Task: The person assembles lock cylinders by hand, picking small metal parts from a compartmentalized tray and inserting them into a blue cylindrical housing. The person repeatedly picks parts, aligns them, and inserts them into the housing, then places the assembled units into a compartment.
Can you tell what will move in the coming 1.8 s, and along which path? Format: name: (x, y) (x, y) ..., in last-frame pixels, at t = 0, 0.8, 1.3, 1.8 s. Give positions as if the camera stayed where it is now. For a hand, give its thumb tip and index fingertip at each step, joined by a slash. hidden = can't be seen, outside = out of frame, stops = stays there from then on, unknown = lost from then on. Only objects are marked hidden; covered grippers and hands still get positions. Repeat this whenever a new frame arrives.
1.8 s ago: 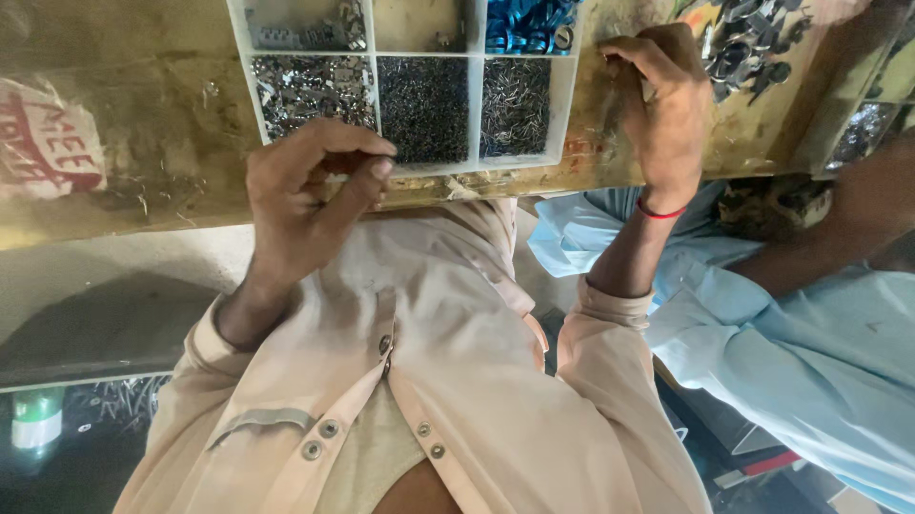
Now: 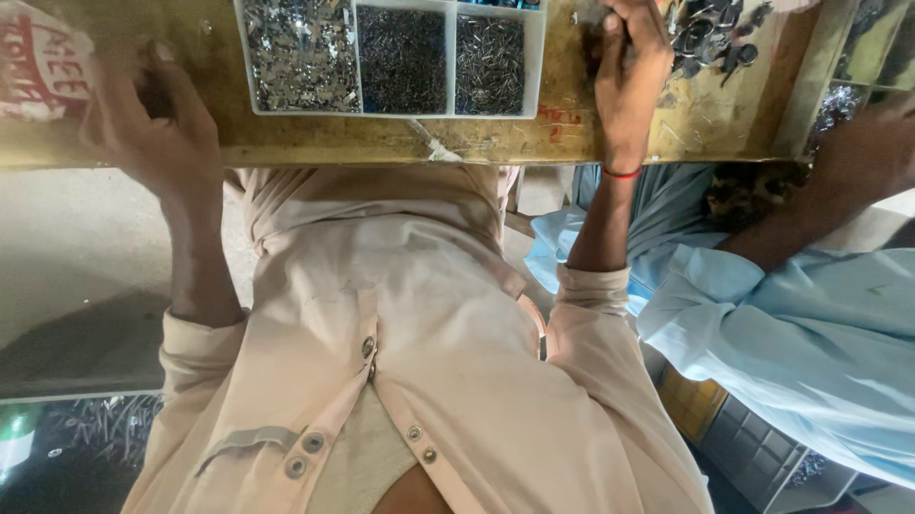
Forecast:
left hand: (142, 19)/(130, 0) (175, 96)/(185, 91) (98, 63)/(87, 49) outside
right hand: outside (629, 73)/(626, 56) (623, 33)/(628, 12) outside

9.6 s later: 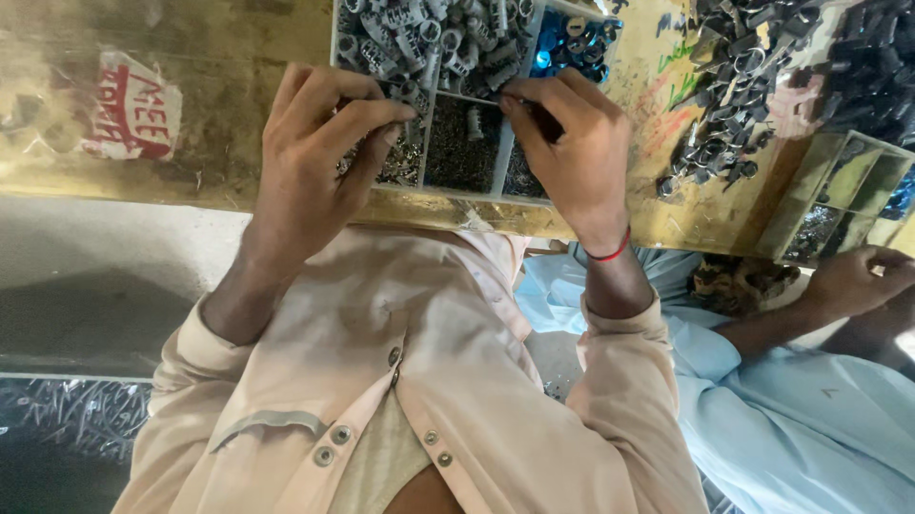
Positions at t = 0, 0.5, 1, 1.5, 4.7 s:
left hand: (391, 131)/(400, 119) (383, 130)/(391, 121) (461, 190)/(479, 158) (452, 158)/(470, 136) outside
right hand: (505, 100)/(511, 88) (462, 77)/(475, 53) (564, 131)/(579, 107) (616, 81)/(629, 64) (454, 21)/outside

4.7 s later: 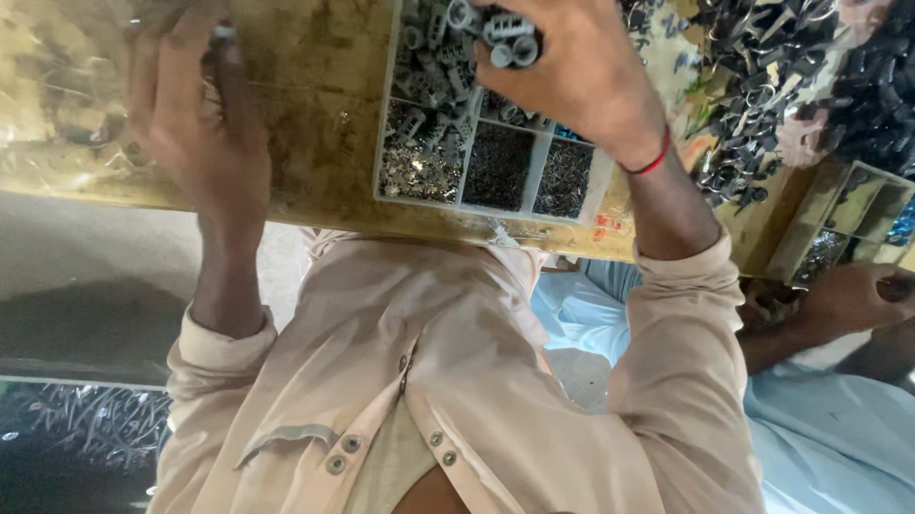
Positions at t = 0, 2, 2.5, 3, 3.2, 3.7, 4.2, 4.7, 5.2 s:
handful of grey cylinder housings: (497, 34) (476, 64) stops
left hand: (223, 18)/outside (296, 137)/(303, 111) (382, 141)/(378, 116) (394, 135)/(384, 119) (408, 92)/(402, 75) (370, 140)/(360, 120) (336, 146)/(331, 133) (322, 145)/(318, 130) (308, 143)/(304, 126)
right hand: (492, 55)/(495, 16) (586, 15)/outside (548, 113)/(550, 104) (511, 139)/(528, 126) (515, 134)/(531, 124) (512, 151)/(528, 138) (505, 165)/(519, 154) (574, 118)/(582, 105) (698, 209)/(672, 198)

